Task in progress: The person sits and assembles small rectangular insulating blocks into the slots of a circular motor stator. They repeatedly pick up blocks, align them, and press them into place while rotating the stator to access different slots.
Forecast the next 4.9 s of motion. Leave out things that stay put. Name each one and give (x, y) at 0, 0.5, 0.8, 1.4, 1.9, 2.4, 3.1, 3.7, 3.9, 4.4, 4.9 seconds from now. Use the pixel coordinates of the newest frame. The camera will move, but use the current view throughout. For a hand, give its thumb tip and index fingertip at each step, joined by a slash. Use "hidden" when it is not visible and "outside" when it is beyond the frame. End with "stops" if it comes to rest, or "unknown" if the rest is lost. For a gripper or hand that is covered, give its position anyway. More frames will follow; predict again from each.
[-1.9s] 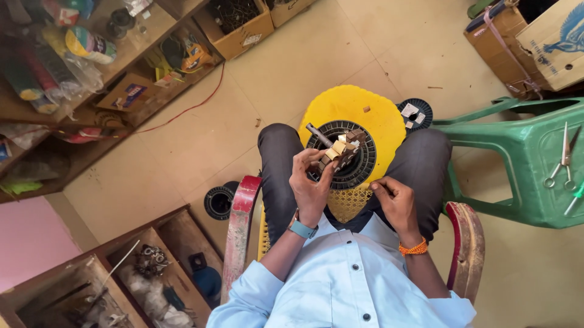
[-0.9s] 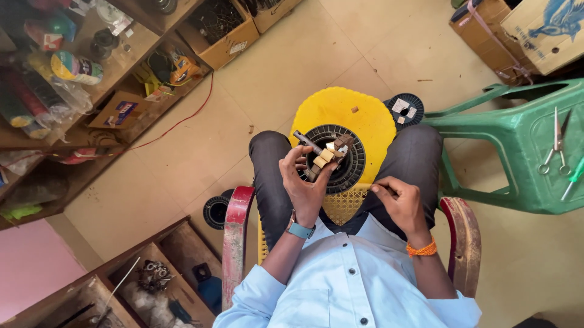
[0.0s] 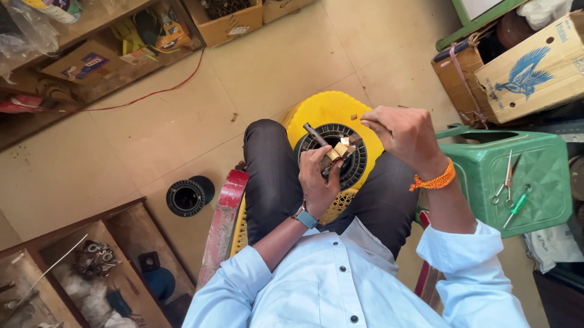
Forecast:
thin copper wire: hidden hidden hidden hidden hidden (359, 167) (354, 167) (355, 170) (355, 169) (368, 169) (364, 185)
left hand: (340, 161)/(329, 147) (342, 162)/(326, 151) (340, 163)/(324, 153) (338, 160)/(318, 141) (339, 162)/(327, 152) (341, 161)/(330, 152) (346, 157)/(331, 142) (346, 149)/(334, 144) (344, 149)/(334, 144) (338, 153)/(324, 147) (336, 152)/(326, 152)
right hand: (362, 121)/(366, 118) (365, 135)/(371, 133) (367, 185)/(359, 176) (365, 180)/(362, 175) (380, 150)/(377, 152) (375, 162)/(370, 161) (366, 167)/(364, 166) (365, 169)/(363, 170) (365, 169)/(364, 172) (378, 166)/(379, 170) (377, 185)/(376, 184)

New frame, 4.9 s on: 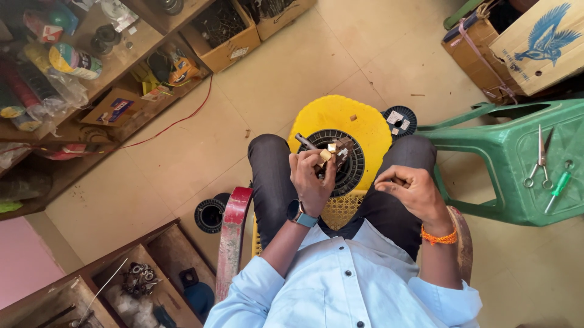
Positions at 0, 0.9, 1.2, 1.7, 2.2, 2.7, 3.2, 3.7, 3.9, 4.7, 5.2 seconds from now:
thin copper wire: (367, 185) hidden hidden hidden (366, 148) (379, 180) (364, 190) (358, 192) (358, 193) (367, 190) (370, 188)
left hand: (332, 157)/(319, 158) (335, 167)/(318, 156) (337, 166)/(318, 156) (340, 171)/(305, 147) (342, 155)/(316, 134) (335, 161)/(325, 147) (334, 154)/(331, 147) (328, 159)/(323, 146) (328, 160)/(316, 145) (332, 157)/(320, 143) (326, 161)/(317, 150)
right hand: (380, 184)/(380, 182) (341, 134)/(345, 129) (320, 121)/(323, 115) (314, 124)/(316, 119) (377, 141)/(379, 140) (394, 179)/(396, 178) (380, 194)/(381, 191) (371, 197)/(374, 192) (371, 197)/(373, 192) (382, 191)/(384, 187) (386, 190)/(388, 186)

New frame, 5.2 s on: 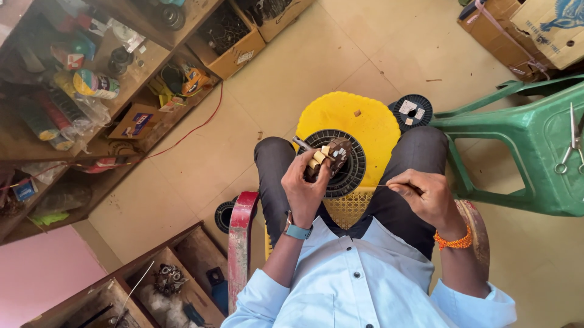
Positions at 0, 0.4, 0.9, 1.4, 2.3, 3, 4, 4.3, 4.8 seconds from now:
thin copper wire: (374, 186) (379, 185) (383, 187) (376, 170) hidden hidden hidden (340, 141) (347, 141)
left hand: (326, 162)/(315, 151) (326, 162)/(317, 157) (332, 174)/(295, 148) (336, 168)/(311, 152) (340, 167)/(319, 158) (312, 159)/(298, 136) (337, 166)/(322, 155) stops
right hand: (391, 187)/(393, 183) (394, 187)/(397, 184) (398, 185)/(401, 183) (392, 169)/(394, 165) (307, 128)/(310, 123) (302, 136)/(307, 131) (391, 173)/(392, 172) (349, 137)/(348, 133) (325, 137)/(320, 133)

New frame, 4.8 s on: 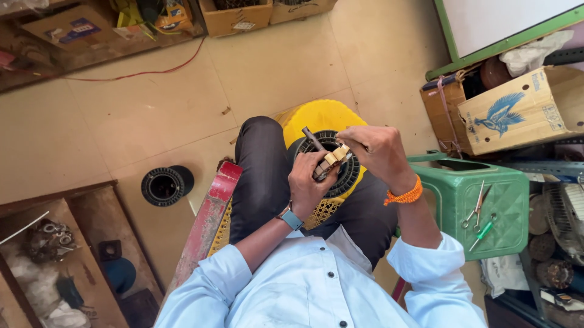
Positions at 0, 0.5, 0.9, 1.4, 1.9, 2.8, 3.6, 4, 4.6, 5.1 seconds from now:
thin copper wire: (358, 150) (362, 152) (365, 153) (353, 191) hidden hidden hidden hidden (337, 177) hidden
left hand: (336, 168)/(328, 153) (336, 167)/(327, 152) (339, 169)/(326, 150) (326, 164)/(329, 151) (328, 160)/(318, 131) (328, 160)/(326, 137) (328, 149)/(326, 119) (328, 166)/(303, 129) (328, 169)/(317, 163) (331, 171)/(323, 161)
right hand: (343, 139)/(342, 133) (338, 128)/(339, 123) (378, 154)/(376, 151) (366, 195)/(367, 192) (345, 172)/(347, 167) (331, 156)/(328, 153) (331, 154)/(327, 153) (344, 158)/(341, 155) (342, 182)/(344, 179) (354, 154)/(356, 151)

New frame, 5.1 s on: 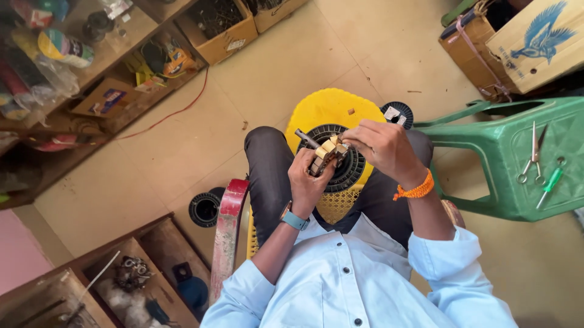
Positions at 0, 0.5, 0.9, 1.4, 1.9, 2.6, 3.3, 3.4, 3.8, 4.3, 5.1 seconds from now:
thin copper wire: hidden hidden hidden hidden (345, 165) (364, 154) hidden hidden hidden hidden hidden
left hand: (334, 162)/(323, 154) (338, 161)/(326, 153) (343, 167)/(326, 145) (321, 152)/(305, 134) (324, 153)/(320, 142) (339, 158)/(326, 147) (340, 159)/(328, 148) (341, 159)/(329, 149) (340, 160)/(327, 148) (306, 141)/(296, 128) (325, 152)/(326, 142)
right hand: (347, 141)/(348, 137) (335, 135)/(339, 130) (313, 132)/(315, 129) (316, 148)/(326, 143) (354, 165)/(355, 164) (376, 155)/(377, 152) (339, 126)/(338, 122) (335, 125)/(337, 122) (328, 120)/(330, 113) (317, 119)/(316, 116) (343, 156)/(346, 151)

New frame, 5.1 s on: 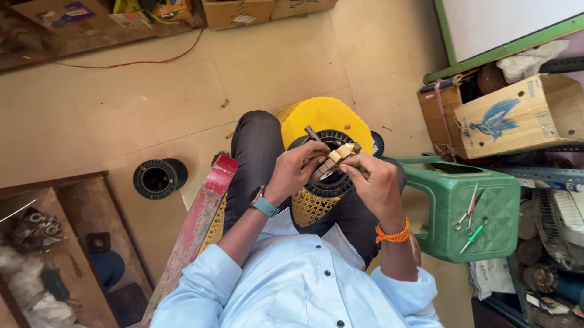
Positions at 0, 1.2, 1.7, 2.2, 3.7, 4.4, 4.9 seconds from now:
left hand: (324, 156)/(327, 148) (327, 155)/(329, 143) (331, 155)/(337, 146) (337, 168)/(330, 155) (325, 151)/(319, 142) (326, 156)/(321, 149) (339, 169)/(332, 150)
right hand: (344, 166)/(348, 162) (351, 184)/(351, 186) (337, 187)/(336, 188) (363, 188)/(365, 186) (323, 130)/(330, 124) (350, 170)/(356, 170) (344, 187)/(345, 190)

